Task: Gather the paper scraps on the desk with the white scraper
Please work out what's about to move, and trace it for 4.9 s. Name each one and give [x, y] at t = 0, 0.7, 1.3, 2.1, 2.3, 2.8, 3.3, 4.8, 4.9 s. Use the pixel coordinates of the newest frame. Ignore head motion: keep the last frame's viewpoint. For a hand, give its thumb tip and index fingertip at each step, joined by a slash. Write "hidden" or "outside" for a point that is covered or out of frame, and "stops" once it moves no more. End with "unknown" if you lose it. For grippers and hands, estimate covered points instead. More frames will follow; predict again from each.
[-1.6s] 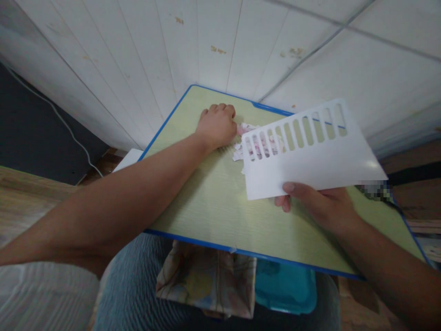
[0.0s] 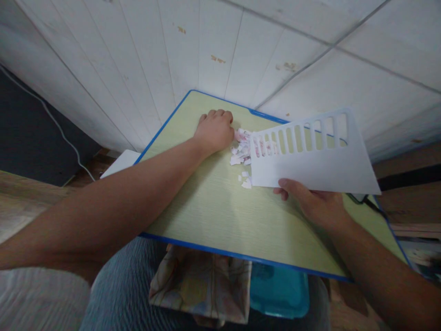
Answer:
white slotted plastic scraper: [310, 156] [312, 156] [313, 155] [319, 156] [317, 157] [317, 161] [311, 163] [278, 198] [276, 199]

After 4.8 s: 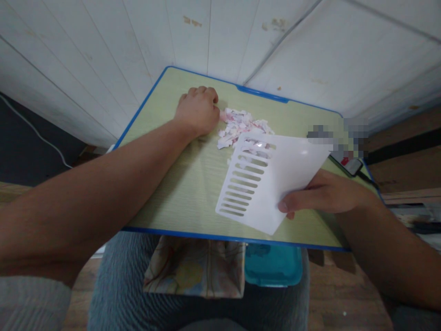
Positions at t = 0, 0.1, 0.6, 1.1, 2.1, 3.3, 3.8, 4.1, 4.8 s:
white slotted plastic scraper: [267, 178] [265, 179] [258, 183] [307, 126] [266, 180] [305, 128] [303, 126] [327, 139] [301, 142]
left hand: [212, 107]/[219, 103] [212, 108]/[218, 103] [211, 109]/[219, 106] [212, 108]/[217, 105] [222, 111]/[225, 102] [220, 112]/[222, 102] [212, 109]/[218, 103] [216, 108]/[217, 98] [187, 145]/[185, 135]
right hand: [277, 210]/[281, 212] [273, 213]/[280, 212] [253, 225]/[256, 233] [267, 171]/[274, 183] [273, 216]/[284, 218] [267, 157]/[281, 173] [269, 153]/[283, 168] [287, 155]/[287, 165] [273, 150]/[272, 147]

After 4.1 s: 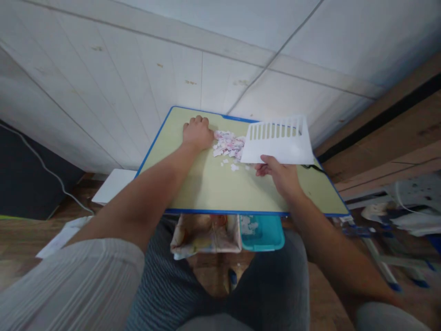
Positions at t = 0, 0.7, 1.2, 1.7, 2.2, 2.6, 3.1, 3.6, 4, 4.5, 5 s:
white slotted plastic scraper: [277, 143] [270, 148] [273, 153] [276, 155] [284, 157] [282, 160] [278, 161] [270, 164] [284, 157] [276, 160] [271, 165]
left hand: [209, 131]/[210, 124] [192, 157]/[189, 151] [193, 157]/[189, 151] [192, 159]/[191, 153] [191, 159]/[186, 153] stops
right hand: [258, 155]/[260, 162] [252, 156]/[253, 154] [255, 159]/[256, 157] [260, 159]/[261, 157] [266, 161]/[267, 159] [270, 161]/[271, 159] [272, 159]/[272, 158] [270, 163]/[269, 161] stops

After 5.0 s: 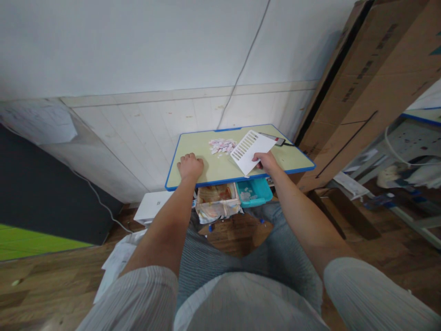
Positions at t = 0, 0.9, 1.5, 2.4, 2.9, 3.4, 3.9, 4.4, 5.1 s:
white slotted plastic scraper: [252, 151] [258, 142] [257, 142] [255, 143] [257, 143] [256, 145] [254, 147] [251, 152] [252, 151]

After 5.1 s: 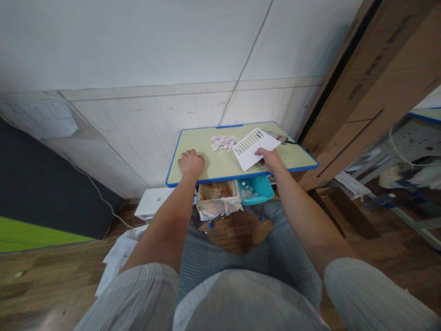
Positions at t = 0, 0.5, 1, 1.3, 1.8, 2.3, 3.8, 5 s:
white slotted plastic scraper: [254, 148] [259, 137] [257, 140] [257, 145] [257, 144] [258, 144] [253, 150] [255, 121]
left hand: [198, 157]/[195, 155] [198, 157]/[195, 155] [199, 157]/[196, 155] [199, 157]/[196, 155] [198, 157]/[196, 155] [198, 157]/[195, 155] [199, 157]/[196, 155] [198, 146]/[197, 143]
right hand: [255, 151]/[257, 145] [250, 144]/[251, 145] [250, 146]/[252, 146] [254, 143]/[256, 143] [254, 143]/[255, 143] [256, 142]/[257, 142] [254, 144]/[254, 145] [249, 130]/[251, 132]

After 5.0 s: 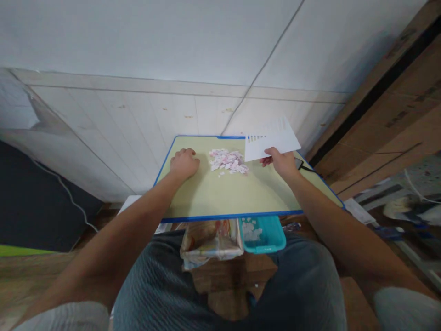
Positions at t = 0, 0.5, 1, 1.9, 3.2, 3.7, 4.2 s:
white slotted plastic scraper: [271, 141] [241, 145] [238, 144] [237, 149] [235, 171] [235, 181] [234, 170]
pile of paper scraps: [228, 162] [228, 162] [215, 164] [213, 164] [223, 157] stops
left hand: [195, 161]/[194, 155] [199, 152]/[198, 148] [201, 152]/[200, 149] [201, 151]/[200, 148] [202, 149]/[199, 148] stops
right hand: [262, 151]/[263, 154] [234, 159]/[237, 170] [230, 160]/[239, 171] [232, 165]/[240, 174] [241, 180]/[244, 176] [244, 184]/[246, 174] [242, 179]/[241, 171]

